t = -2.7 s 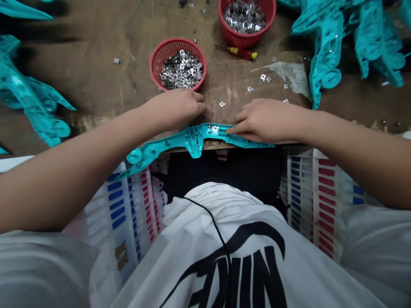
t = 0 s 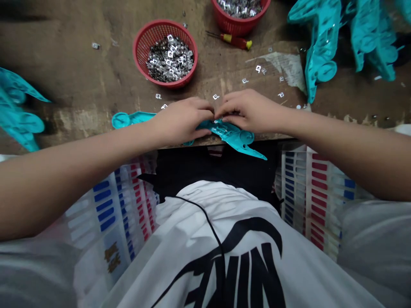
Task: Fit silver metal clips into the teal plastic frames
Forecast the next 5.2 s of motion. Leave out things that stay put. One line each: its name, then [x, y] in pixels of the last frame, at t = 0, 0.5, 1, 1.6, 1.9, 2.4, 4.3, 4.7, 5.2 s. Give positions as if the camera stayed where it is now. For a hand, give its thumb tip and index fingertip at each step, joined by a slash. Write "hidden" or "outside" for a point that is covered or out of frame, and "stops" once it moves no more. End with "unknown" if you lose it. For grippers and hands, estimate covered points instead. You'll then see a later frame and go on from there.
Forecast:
teal plastic frame: [189, 128] [187, 129] [179, 128] [189, 32] outside outside outside stops
left hand: [208, 130]/[215, 125] [208, 123]/[209, 124] [203, 119]/[201, 122] [236, 152]/[239, 145] [210, 169]/[204, 172] [210, 158]/[206, 159] unknown
right hand: [222, 119]/[210, 122] [219, 135]/[206, 105] [218, 146]/[206, 120] unknown

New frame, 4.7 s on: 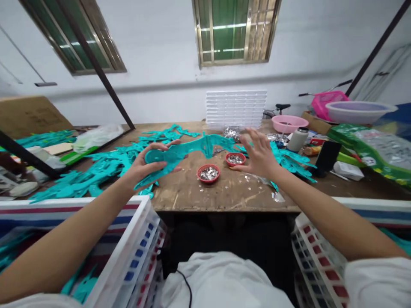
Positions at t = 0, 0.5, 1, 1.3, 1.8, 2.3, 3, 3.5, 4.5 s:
teal plastic frame: [205, 145] [228, 189] [224, 187] [229, 188] [231, 192] [228, 192] [228, 192] [228, 193] [223, 193]
left hand: [170, 160]/[166, 150] [205, 208]/[208, 206] [217, 202]/[216, 203] [216, 205]/[219, 203] [215, 204]/[219, 202] [210, 183]/[210, 180] [204, 179]/[206, 180] [214, 189]/[216, 194] [219, 194]/[218, 195]
right hand: [235, 163]/[234, 138] [238, 193]/[235, 177] [234, 160]/[233, 161] [237, 155]/[240, 157] [235, 162]/[237, 163] [240, 185]/[240, 183] [255, 188]/[253, 188] [252, 190]/[252, 191] [245, 187]/[240, 189]

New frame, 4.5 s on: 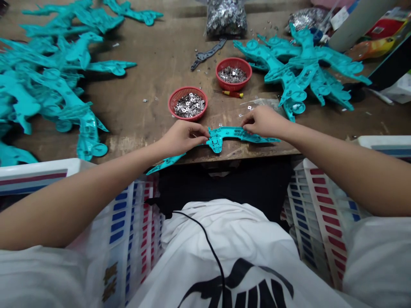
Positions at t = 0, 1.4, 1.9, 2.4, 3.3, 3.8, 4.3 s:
teal plastic frame: [215, 139] [204, 119] [196, 119] [214, 135] [227, 92] [207, 139] [206, 144]
left hand: [209, 142]/[208, 142] [193, 126]/[211, 117] [208, 158]/[225, 153] [206, 157]/[231, 153] [213, 158]/[223, 164] [197, 166]/[216, 151] [200, 154]/[211, 139]
right hand: [246, 126]/[239, 129] [238, 129]/[233, 125] [236, 127]/[233, 123] [237, 134]/[229, 111] [229, 130]/[221, 118] [240, 120]/[230, 112] [253, 123]/[248, 124]

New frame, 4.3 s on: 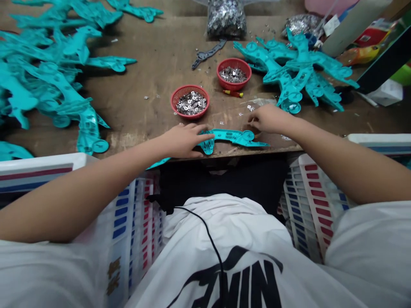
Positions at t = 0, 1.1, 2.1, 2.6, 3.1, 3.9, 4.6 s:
teal plastic frame: [207, 141] [200, 135] [211, 146] stops
left hand: [201, 151]/[212, 137] [192, 140]/[202, 132] [192, 116]/[196, 116] [192, 115]/[195, 118] [213, 145]/[217, 148] [211, 145]/[214, 149] [222, 139]/[218, 137]
right hand: [252, 122]/[247, 123] [245, 145]/[244, 149] [238, 133]/[235, 136] [235, 136]/[232, 137] [238, 133]/[233, 135] [236, 135]/[231, 136] [225, 134]/[217, 127]

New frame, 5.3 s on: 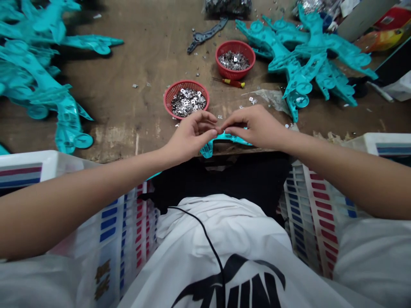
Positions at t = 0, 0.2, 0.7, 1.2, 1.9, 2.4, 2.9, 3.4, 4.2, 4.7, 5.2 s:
teal plastic frame: [207, 145] [204, 144] [199, 144] [198, 144] [198, 141] [196, 139] [196, 136] [195, 135] [194, 134] [196, 132] [201, 132]
left hand: [218, 138]/[218, 124] [210, 159]/[225, 142] [205, 161]/[226, 153] [203, 160]/[227, 154] [205, 161]/[227, 153] [205, 159]/[227, 151] [206, 160]/[228, 149] [208, 162]/[228, 152] [212, 160]/[229, 147] [206, 155]/[225, 146] [205, 155]/[227, 146]
right hand: [221, 130]/[218, 132] [223, 128]/[224, 129] [230, 136]/[226, 139] [231, 142]/[224, 147] [227, 143]/[223, 148] [227, 142]/[222, 146] [227, 143]/[225, 147] [227, 142]/[226, 149] [229, 142]/[226, 145] [228, 141]/[227, 145] [226, 135]/[228, 135]

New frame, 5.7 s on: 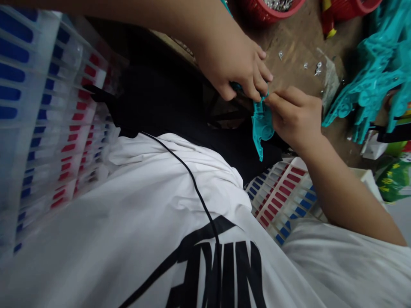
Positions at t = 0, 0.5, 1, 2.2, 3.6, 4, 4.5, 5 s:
teal plastic frame: [241, 56] [239, 56] [239, 57] [239, 54] [240, 53] [231, 59] [223, 84] [227, 76]
red and yellow screwdriver: [328, 19] [328, 19] [328, 19] [328, 19] [328, 19] [328, 19] [328, 19] [322, 26]
left hand: [225, 96]/[250, 104] [224, 98]/[248, 103] [225, 98]/[250, 103] [226, 98]/[250, 105] [226, 96]/[249, 106] [239, 102]/[262, 96] [234, 108]/[261, 99] [243, 81]/[251, 84]
right hand: [271, 101]/[255, 103] [270, 94]/[254, 100] [269, 97]/[253, 101] [269, 96]/[256, 100] [264, 98]/[256, 101] [275, 91]/[267, 91] [313, 67]/[302, 63] [314, 27]/[310, 36]

